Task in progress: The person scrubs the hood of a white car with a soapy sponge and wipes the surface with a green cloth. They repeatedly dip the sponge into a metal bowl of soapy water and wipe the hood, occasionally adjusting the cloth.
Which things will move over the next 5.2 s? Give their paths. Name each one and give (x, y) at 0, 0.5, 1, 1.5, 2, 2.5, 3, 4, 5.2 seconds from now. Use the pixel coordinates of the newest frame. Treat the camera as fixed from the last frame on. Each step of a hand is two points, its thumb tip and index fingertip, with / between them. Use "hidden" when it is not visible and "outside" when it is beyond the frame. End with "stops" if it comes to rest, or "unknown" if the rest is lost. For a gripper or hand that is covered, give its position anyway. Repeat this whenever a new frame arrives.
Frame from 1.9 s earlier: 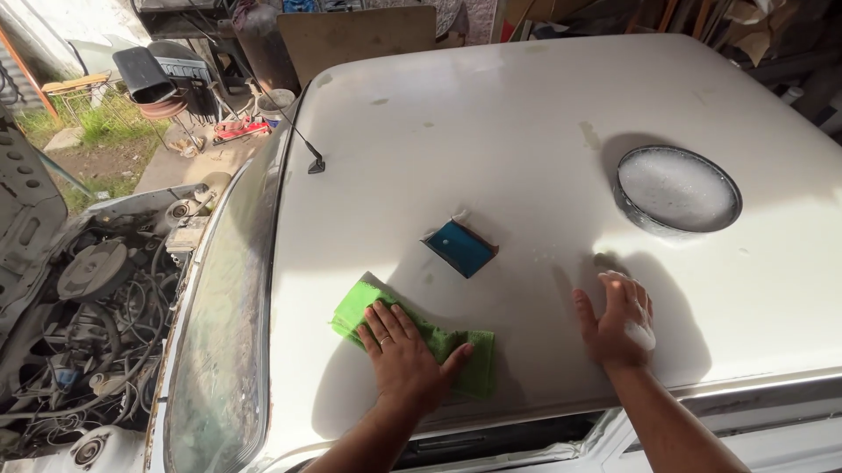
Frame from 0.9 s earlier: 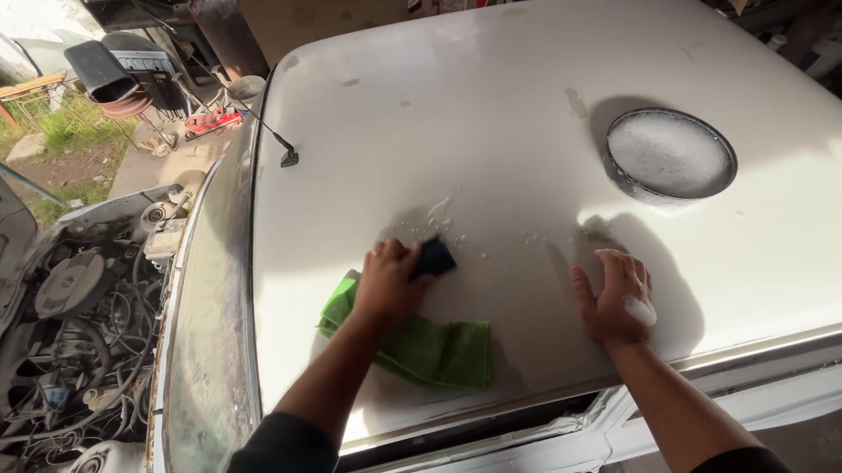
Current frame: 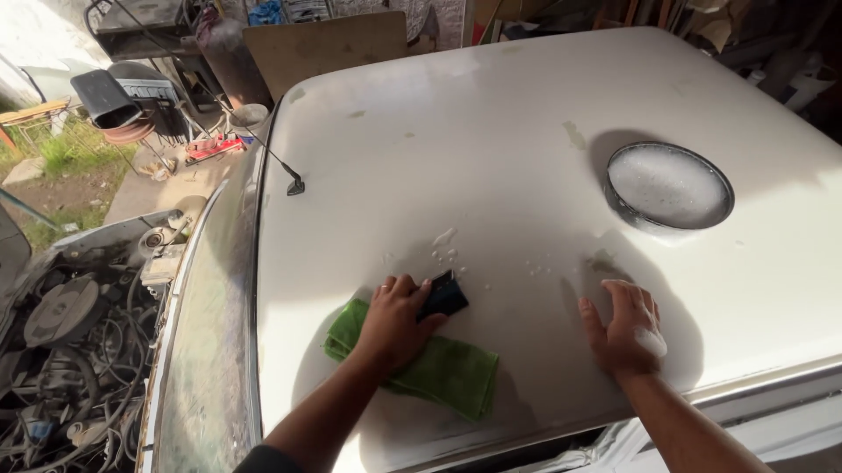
blue sponge block with black sandpaper: (441, 297) (435, 289) (431, 291) (414, 274) (411, 266) (410, 269) (417, 305) (436, 313) (425, 328)
left hand: (441, 313)/(426, 272) (426, 294)/(408, 264) (422, 292)/(400, 264) (414, 289)/(392, 266) (420, 287)/(395, 263) (426, 300)/(409, 273) (422, 328)/(413, 288) (446, 317)/(432, 285) (437, 344)/(435, 305)

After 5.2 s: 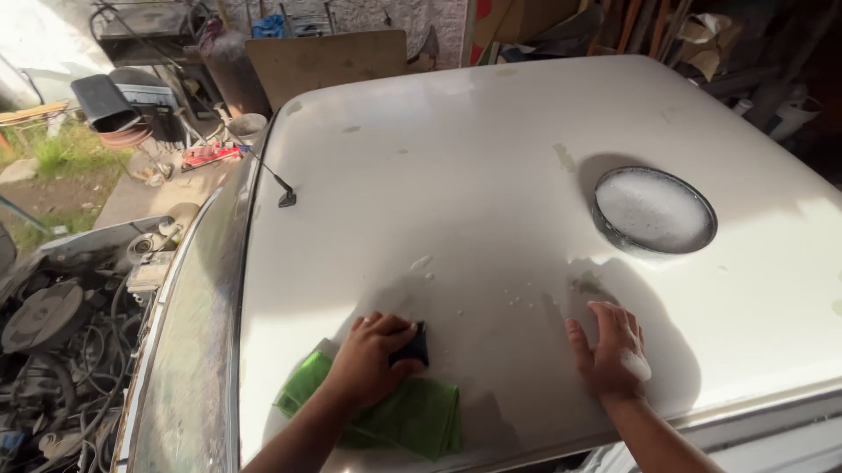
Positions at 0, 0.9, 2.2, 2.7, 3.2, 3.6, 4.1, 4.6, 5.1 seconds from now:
green cloth: (392, 411) (392, 411) (392, 411) (392, 411) (392, 411) (392, 411) (392, 411) (362, 275) (379, 368)
blue sponge block with black sandpaper: (408, 346) (408, 301) (392, 290) (433, 342) (403, 281) (428, 269) (491, 302) stops
left hand: (420, 362)/(419, 323) (412, 320)/(413, 285) (399, 301)/(392, 277) (441, 366)/(442, 333) (414, 293)/(401, 270) (444, 278)/(422, 262) (475, 351)/(430, 306) (411, 299)/(352, 235) (416, 407)/(368, 321)

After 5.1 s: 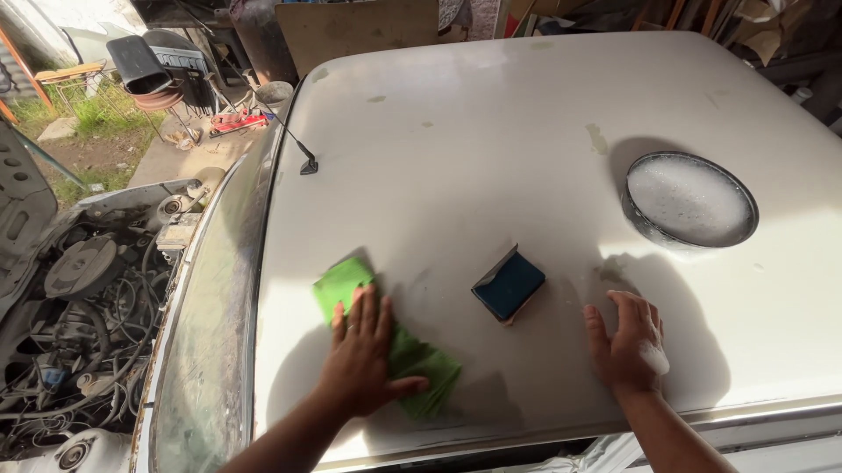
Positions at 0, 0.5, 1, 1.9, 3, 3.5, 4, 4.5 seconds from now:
green cloth: (389, 339) (371, 354) (364, 357) (370, 350) (335, 249) (402, 352) (399, 366) (398, 362)
left hand: (426, 382)/(383, 295) (449, 349)/(422, 282) (449, 355)/(420, 294) (435, 365)/(363, 294) (363, 239)/(324, 217) (451, 359)/(411, 300) (457, 332)/(421, 281) (453, 345)/(420, 297)

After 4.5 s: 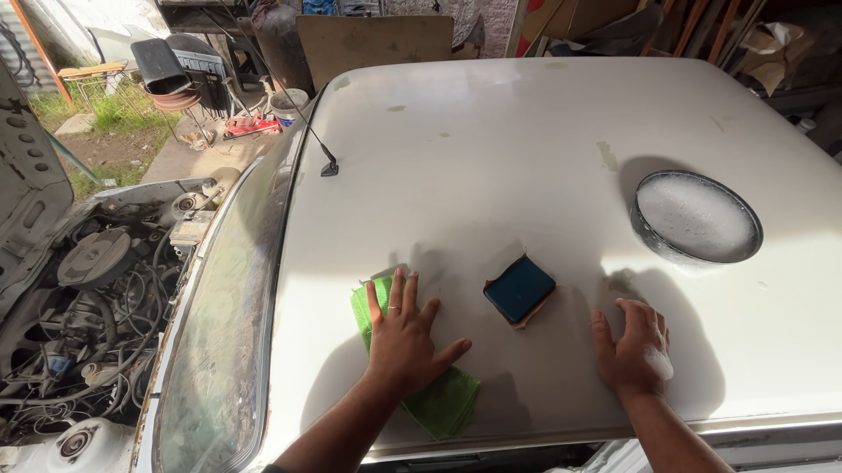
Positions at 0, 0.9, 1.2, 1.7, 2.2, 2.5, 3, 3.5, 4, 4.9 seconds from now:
green cloth: (413, 357) (405, 351) (393, 354) (391, 357) (396, 356) (477, 357) (362, 306) (436, 365) (344, 381) outside
left hand: (467, 344)/(435, 297) (467, 386)/(421, 328) (461, 386)/(382, 310) (471, 361)/(435, 300) (446, 364)/(374, 306) (528, 397)/(472, 306) (401, 315)/(348, 259) (458, 385)/(440, 327) (354, 392)/(344, 365) outside/(316, 462)

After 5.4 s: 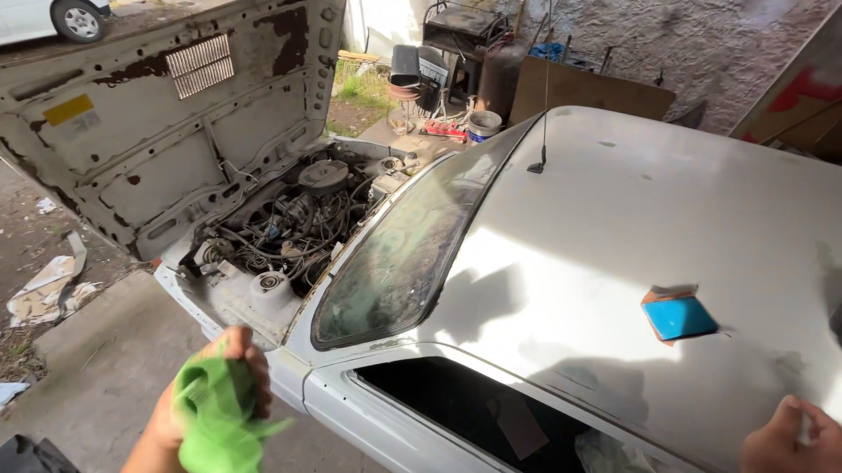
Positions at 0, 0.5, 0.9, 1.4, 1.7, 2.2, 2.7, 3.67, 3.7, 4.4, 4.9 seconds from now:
green cloth: (221, 418) (276, 461) (466, 438) (674, 413) (612, 365) (599, 347) (611, 356) (640, 372) (640, 372) (619, 364) (617, 364)
blue sponge block with black sandpaper: (679, 317) (679, 317) (679, 317) (679, 317) (679, 317) (679, 317) (707, 323) (666, 331) (665, 333) outside outside
left hand: (223, 352)/(237, 354) outside/(275, 457) (440, 442)/(460, 401) (452, 333)/(443, 299) (450, 334)/(444, 303) (473, 331)/(468, 309) (712, 355)/(694, 305) (657, 351)/(676, 313) (658, 354)/(680, 315) (640, 369)/(628, 343) (640, 367)/(620, 346)
right hand: (787, 414)/(794, 418) (592, 450)/(600, 442) (474, 450)/(481, 412) (675, 404)/(687, 388) (579, 369)/(608, 343) (581, 364)/(594, 339) (584, 365)/(598, 337) (662, 360)/(682, 293) (662, 362)/(672, 297) outside outside

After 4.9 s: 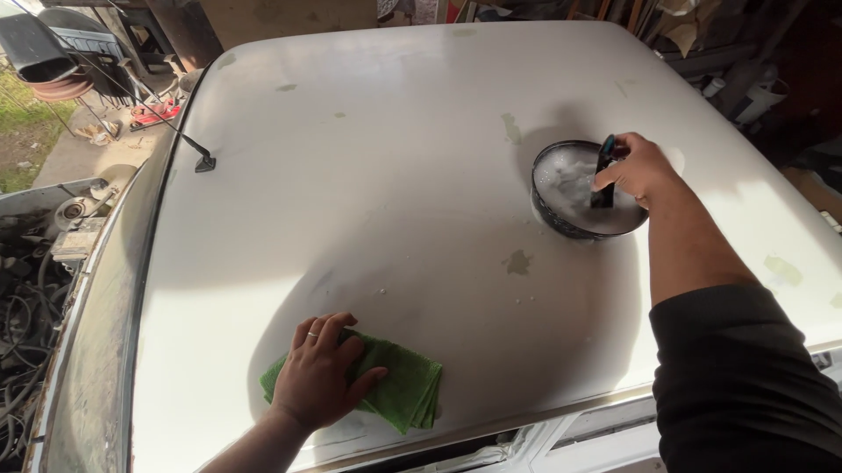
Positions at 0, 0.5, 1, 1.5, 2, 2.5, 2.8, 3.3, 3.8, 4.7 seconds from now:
green cloth: (362, 376) (364, 379) (452, 414) (458, 395) (455, 383) (452, 380) (453, 384) (452, 386) (455, 405) (464, 426)
blue sponge block with black sandpaper: (604, 172) (617, 165) (569, 198) (602, 158) (532, 221) (524, 251) (523, 258) (531, 268) (507, 286) (470, 316)
round metal bowl of soapy water: (589, 188) (589, 188) (588, 185) (600, 152) stops
left hand: (380, 369)/(356, 354) (375, 377)/(360, 355) (469, 455)/(467, 407) (479, 416)/(458, 360) (477, 401)/(453, 342) (473, 399)/(450, 344) (472, 400)/(451, 343) (473, 403)/(451, 343) (477, 376)/(446, 327) (469, 354)/(456, 311)
right hand: (595, 186)/(607, 146) (596, 187)/(630, 139) (557, 218)/(593, 168) (587, 180)/(626, 128) (568, 207)/(567, 168) (550, 271)/(549, 256) (535, 264)/(528, 245) (544, 290)/(522, 247) (504, 287)/(506, 257) (514, 306)/(480, 296)

